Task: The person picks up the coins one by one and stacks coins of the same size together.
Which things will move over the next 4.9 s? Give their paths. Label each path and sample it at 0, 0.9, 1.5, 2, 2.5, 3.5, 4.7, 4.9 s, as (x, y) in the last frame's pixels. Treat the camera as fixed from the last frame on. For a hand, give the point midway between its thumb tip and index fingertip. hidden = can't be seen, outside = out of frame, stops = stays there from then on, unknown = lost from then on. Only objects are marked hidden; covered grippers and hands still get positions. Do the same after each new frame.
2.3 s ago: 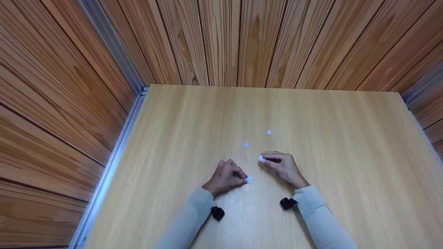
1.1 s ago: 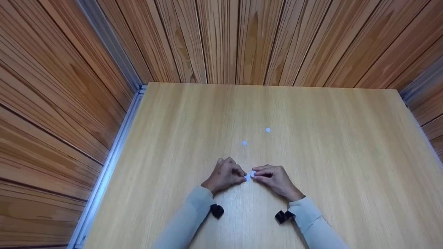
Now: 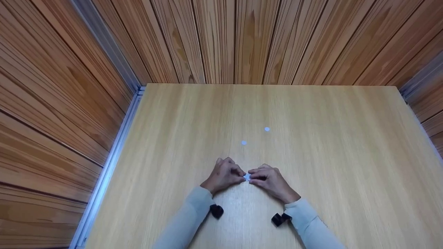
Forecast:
right hand: (252, 180) (251, 179) (251, 178) (251, 179) (255, 173) (250, 146) stops

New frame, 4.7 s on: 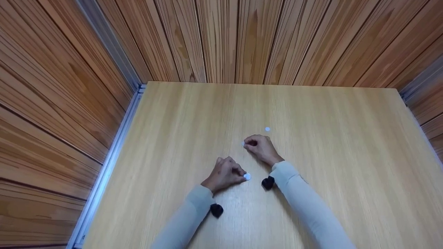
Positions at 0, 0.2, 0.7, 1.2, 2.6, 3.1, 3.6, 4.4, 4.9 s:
small silver coin: (244, 144) (244, 145) (249, 150) (254, 155) (260, 175) stops
left hand: (249, 178) (249, 177) (249, 178) (249, 178) (248, 178) (248, 178) (248, 178) (258, 177) (262, 177)
right hand: (247, 145) (247, 145) (253, 152) (258, 157) (263, 177) (265, 179) stops

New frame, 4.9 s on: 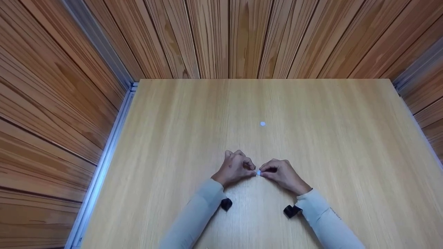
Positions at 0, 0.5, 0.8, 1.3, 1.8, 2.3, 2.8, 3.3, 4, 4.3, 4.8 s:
right hand: (263, 174) (263, 174) (264, 173) (269, 163) (275, 147) (275, 136) (271, 128) (266, 124) (265, 125) stops

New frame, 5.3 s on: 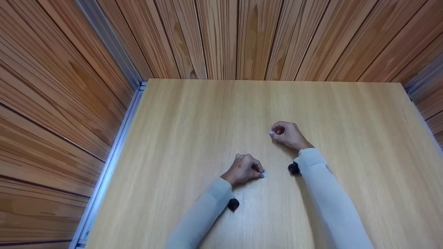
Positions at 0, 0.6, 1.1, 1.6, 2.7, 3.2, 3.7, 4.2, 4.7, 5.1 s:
small silver coin: (271, 133) (272, 141) (271, 151) (269, 162) (267, 173) stops
right hand: (274, 133) (277, 142) (276, 153) (275, 164) (272, 177) stops

